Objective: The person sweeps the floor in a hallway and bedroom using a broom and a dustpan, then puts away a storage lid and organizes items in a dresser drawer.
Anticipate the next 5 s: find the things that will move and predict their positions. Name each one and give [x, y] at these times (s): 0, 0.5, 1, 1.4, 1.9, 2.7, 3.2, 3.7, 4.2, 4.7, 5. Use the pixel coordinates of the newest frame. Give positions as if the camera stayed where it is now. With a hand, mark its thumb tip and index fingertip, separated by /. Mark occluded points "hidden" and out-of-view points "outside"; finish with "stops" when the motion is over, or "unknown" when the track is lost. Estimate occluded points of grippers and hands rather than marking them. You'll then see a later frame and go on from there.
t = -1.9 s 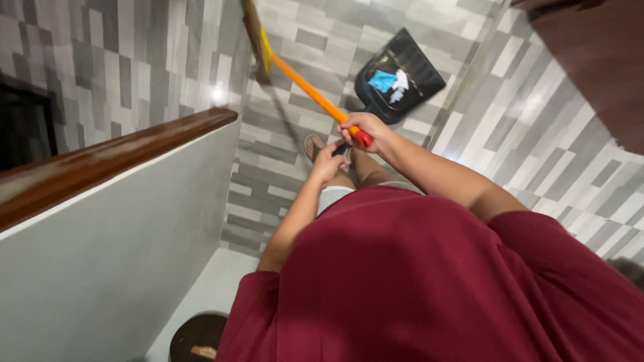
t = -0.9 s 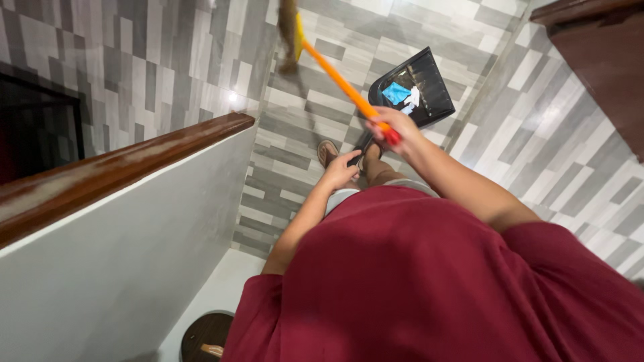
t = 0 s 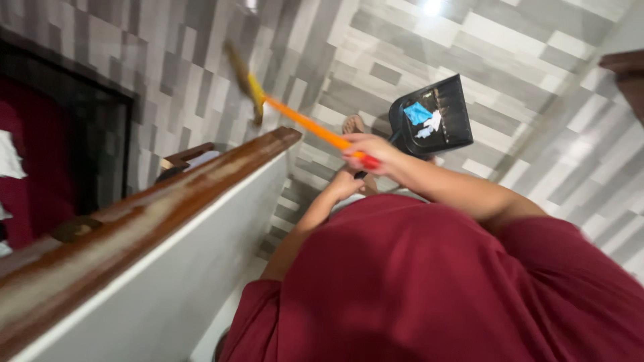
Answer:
orange-handled straw broom: [284, 111] [370, 28] [576, 27] [507, 173] outside outside outside outside outside hidden hidden
black long-handled dustpan: [428, 121] [372, 89] [397, 36] outside outside outside outside outside outside hidden hidden
blue and white litter scraps: [423, 118] [369, 83] [394, 32] outside outside outside outside outside outside hidden hidden
left hand: [363, 181]/[368, 169] [315, 150]/[321, 136] [331, 84]/[336, 73] [415, 3]/outside outside outside outside outside outside unknown
right hand: [348, 151]/[341, 137] [416, 86]/[412, 86] [514, 118]/[537, 98] [492, 199]/[488, 199] outside outside outside outside outside unknown

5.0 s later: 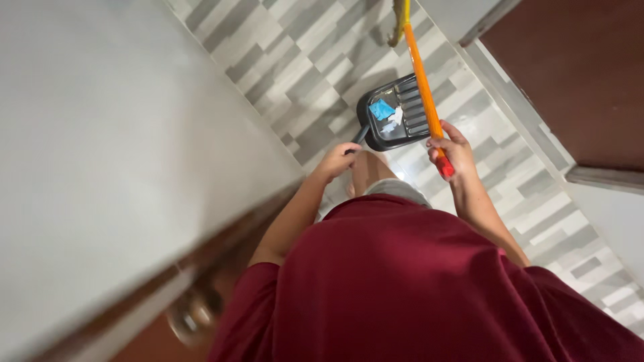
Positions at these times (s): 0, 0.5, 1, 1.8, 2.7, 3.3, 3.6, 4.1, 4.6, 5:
orange-handled straw broom: [415, 53] outside outside outside outside [370, 22] [334, 93] [387, 95] [327, 140] [449, 189]
black long-handled dustpan: [392, 115] outside outside outside outside outside outside [394, 27] [389, 21] [412, 56]
blue and white litter scraps: [385, 114] outside outside outside outside outside outside [397, 22] [390, 16] [412, 53]
left hand: [353, 157]/[360, 150] [275, 39]/[287, 36] outside outside outside outside outside outside outside [369, 9]/[374, 13]
right hand: [434, 142]/[438, 121] outside outside [305, 3]/[312, 8] [320, 16]/[323, 17] [283, 52]/[302, 62] [280, 68]/[289, 82] [352, 85]/[351, 83] [311, 113]/[310, 121] [429, 171]/[430, 170]

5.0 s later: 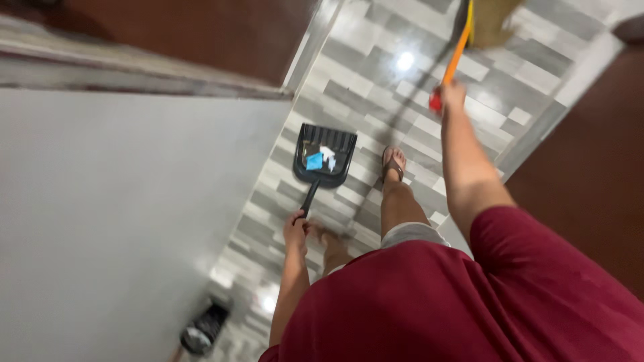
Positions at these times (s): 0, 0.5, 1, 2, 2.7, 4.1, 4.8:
orange-handled straw broom: [460, 47] [379, 76] [389, 183] [390, 190] [354, 241] [475, 214] [522, 94]
black long-handled dustpan: [323, 158] [328, 175] [319, 212] [315, 227] [308, 229] [323, 226] [331, 211]
blue and white litter scraps: [320, 159] [327, 177] [317, 214] [312, 232] [306, 235] [319, 231] [328, 212]
left hand: [302, 218]/[303, 211] [318, 239]/[317, 232] [317, 256]/[316, 249] [318, 245]/[318, 245] [321, 240]/[318, 239] [321, 247]/[320, 248] [315, 242]/[316, 242]
right hand: [440, 84]/[439, 82] [406, 128]/[406, 109] [465, 250]/[458, 226] [505, 257]/[483, 227] [443, 286]/[431, 264] [478, 269]/[483, 258] [523, 99]/[523, 101]

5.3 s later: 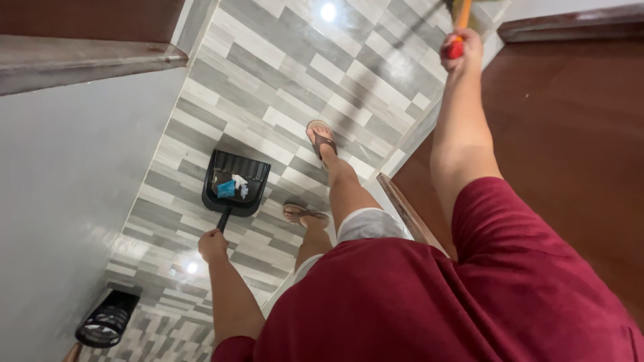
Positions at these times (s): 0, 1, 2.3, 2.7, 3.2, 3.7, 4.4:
orange-handled straw broom: [463, 12] [260, 189] [285, 26] [251, 176] [243, 252] [264, 239] [191, 263]
black long-handled dustpan: [235, 185] [215, 219] [214, 197] [210, 216] [201, 242] [175, 274] [140, 304]
blue and white litter scraps: [231, 187] [211, 222] [210, 200] [207, 221] [200, 245] [174, 278] [138, 308]
left hand: [218, 230]/[220, 228] [223, 251]/[221, 243] [214, 228]/[215, 226] [212, 241]/[213, 241] [205, 271]/[204, 262] [183, 307]/[181, 300] [149, 315]/[148, 314]
right hand: [457, 24]/[458, 28] [312, 242]/[307, 221] [318, 110]/[319, 84] [310, 227]/[302, 205] [324, 323]/[320, 295] [284, 258]/[285, 257] [241, 310]/[242, 287]

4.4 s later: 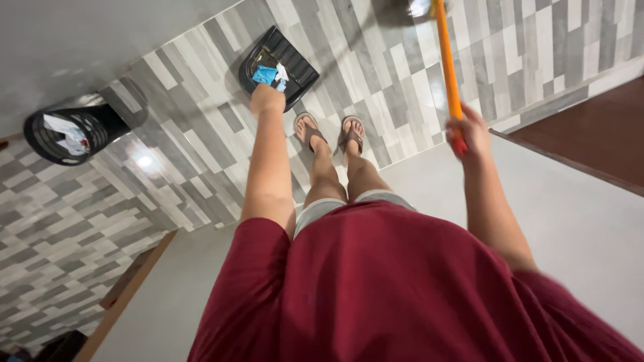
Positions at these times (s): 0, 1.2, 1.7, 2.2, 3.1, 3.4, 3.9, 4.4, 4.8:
orange-handled straw broom: [443, 30] [328, 118] [381, 103] [273, 177] [253, 164] [237, 194] [197, 171] [194, 205] [124, 212]
black long-handled dustpan: [278, 71] [261, 113] [258, 129] [219, 165] [213, 182] [214, 182] [192, 192] [169, 205] [45, 232]
blue and white litter scraps: [271, 75] [254, 115] [252, 130] [214, 169] [210, 188] [214, 188] [188, 200] [163, 216] [45, 238]
left hand: [278, 93]/[271, 93] [255, 134]/[251, 133] [248, 155]/[245, 153] [216, 185]/[215, 185] [216, 212]/[217, 207] [214, 211]/[217, 210] [207, 218]/[208, 216] [199, 229]/[199, 229] [137, 243]/[139, 244]
right hand: [453, 121]/[457, 101] [385, 177]/[379, 159] [440, 184]/[438, 160] [333, 226]/[330, 208] [318, 201]/[310, 181] [331, 232]/[321, 206] [264, 199]/[250, 183] [273, 262]/[270, 238] [202, 247]/[201, 221]

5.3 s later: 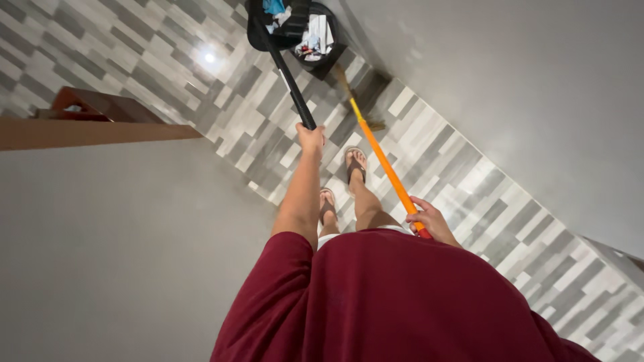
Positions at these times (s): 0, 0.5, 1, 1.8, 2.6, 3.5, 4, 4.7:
orange-handled straw broom: [372, 141] [370, 138] [372, 138] [384, 140] [406, 215] [457, 202] [529, 288] [490, 268]
black long-handled dustpan: [276, 20] [277, 31] [285, 36] [308, 53] [351, 129] [421, 233] [433, 216] [404, 199]
blue and white litter scraps: [276, 9] [317, 49] [317, 49] hidden hidden hidden hidden hidden
left hand: [323, 127]/[308, 124] [329, 129]/[317, 130] [337, 131]/[326, 132] [340, 134]/[333, 134] [339, 203]/[337, 205] [396, 282]/[395, 283] [405, 246]/[403, 246] [393, 209]/[389, 210]
right hand: [411, 216]/[411, 199] [414, 215]/[413, 198] [411, 216]/[412, 199] [414, 229]/[416, 210] [433, 271]/[427, 260] [471, 230]/[464, 226] [527, 357]/[521, 347] [472, 310]/[474, 303]

